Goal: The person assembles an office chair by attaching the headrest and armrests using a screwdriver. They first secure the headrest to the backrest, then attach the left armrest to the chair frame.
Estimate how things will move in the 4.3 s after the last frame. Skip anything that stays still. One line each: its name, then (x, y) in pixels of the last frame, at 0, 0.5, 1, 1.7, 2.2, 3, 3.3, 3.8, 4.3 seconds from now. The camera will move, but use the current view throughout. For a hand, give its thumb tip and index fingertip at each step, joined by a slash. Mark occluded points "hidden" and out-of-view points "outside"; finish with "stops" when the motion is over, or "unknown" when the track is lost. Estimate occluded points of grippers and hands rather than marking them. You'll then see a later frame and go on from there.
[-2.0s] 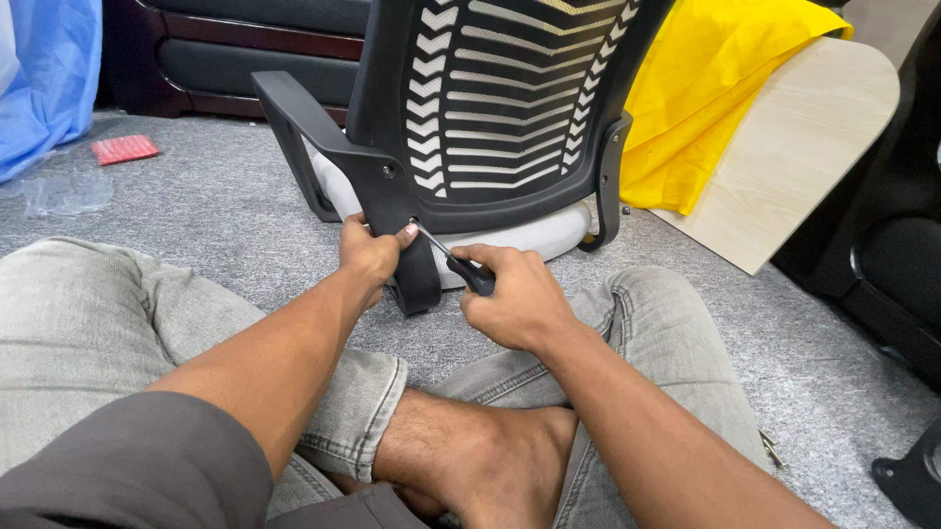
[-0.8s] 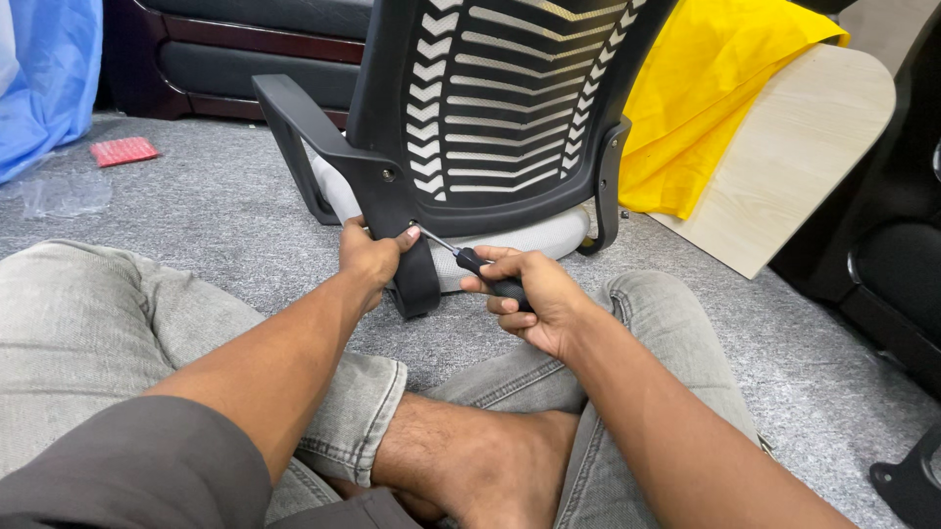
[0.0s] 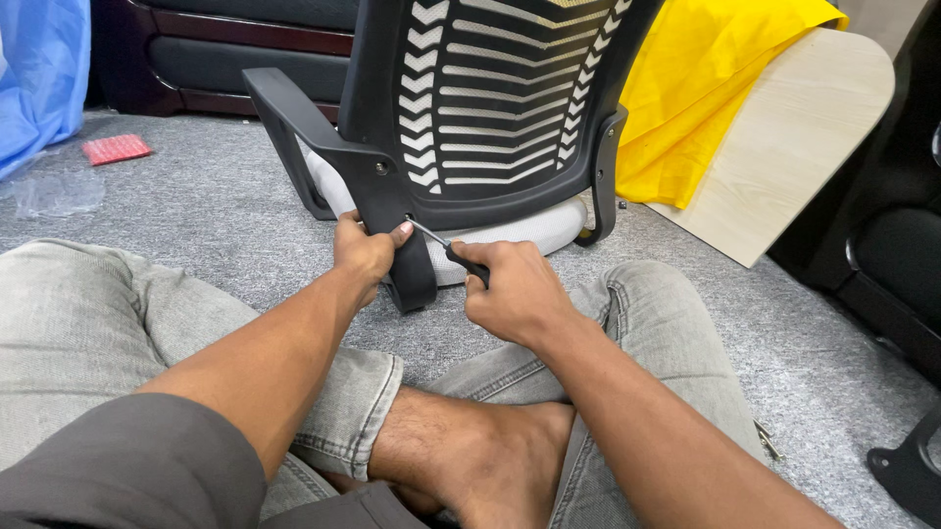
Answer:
right hand: (472, 274)/(457, 234) (464, 280)/(460, 240) (461, 275)/(455, 229) (467, 290)/(460, 246) (458, 287)/(461, 248) (481, 266)/(471, 242) (471, 287)/(466, 245) (465, 280)/(460, 238) (462, 282)/(454, 240)

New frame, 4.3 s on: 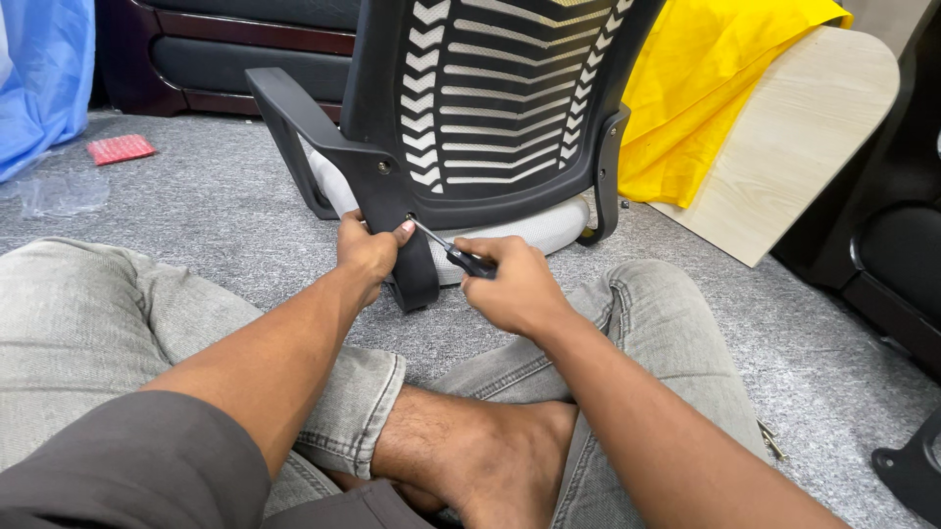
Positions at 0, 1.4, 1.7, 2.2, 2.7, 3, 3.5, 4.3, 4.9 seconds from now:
left hand: (410, 224)/(370, 216) (427, 201)/(320, 160) (400, 189)/(345, 71) (404, 220)/(389, 130) (420, 235)/(389, 142) stops
right hand: (465, 281)/(457, 239) (471, 285)/(460, 245) (468, 263)/(460, 244) (464, 281)/(456, 244) (480, 258)/(466, 242) (477, 255)/(468, 246) (469, 260)/(459, 244) (490, 249)/(466, 249) (478, 248)/(475, 246)

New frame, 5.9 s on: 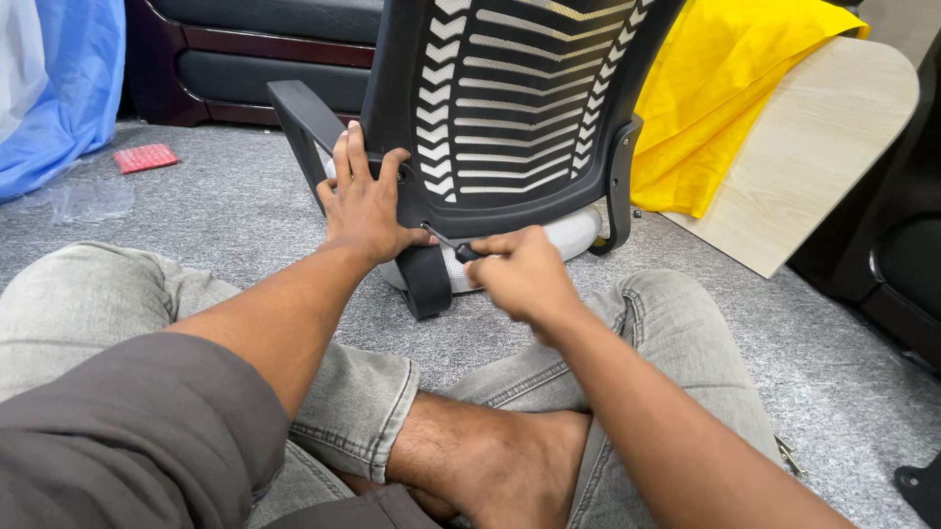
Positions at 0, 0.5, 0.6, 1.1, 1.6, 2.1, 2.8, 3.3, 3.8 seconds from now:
left hand: (438, 247)/(406, 154) (437, 247)/(405, 154) (437, 247)/(406, 154) (437, 246)/(405, 154) (437, 246)/(406, 154) (437, 245)/(405, 152) (411, 183)/(363, 110) (406, 142)/(375, 117) (394, 134)/(354, 86)
right hand: (478, 271)/(475, 246) (493, 265)/(477, 240) (502, 258)/(481, 241) (478, 282)/(468, 246) (494, 266)/(481, 254) (476, 276)/(466, 243) (491, 277)/(481, 255) (485, 277)/(481, 250) (483, 273)/(477, 256)

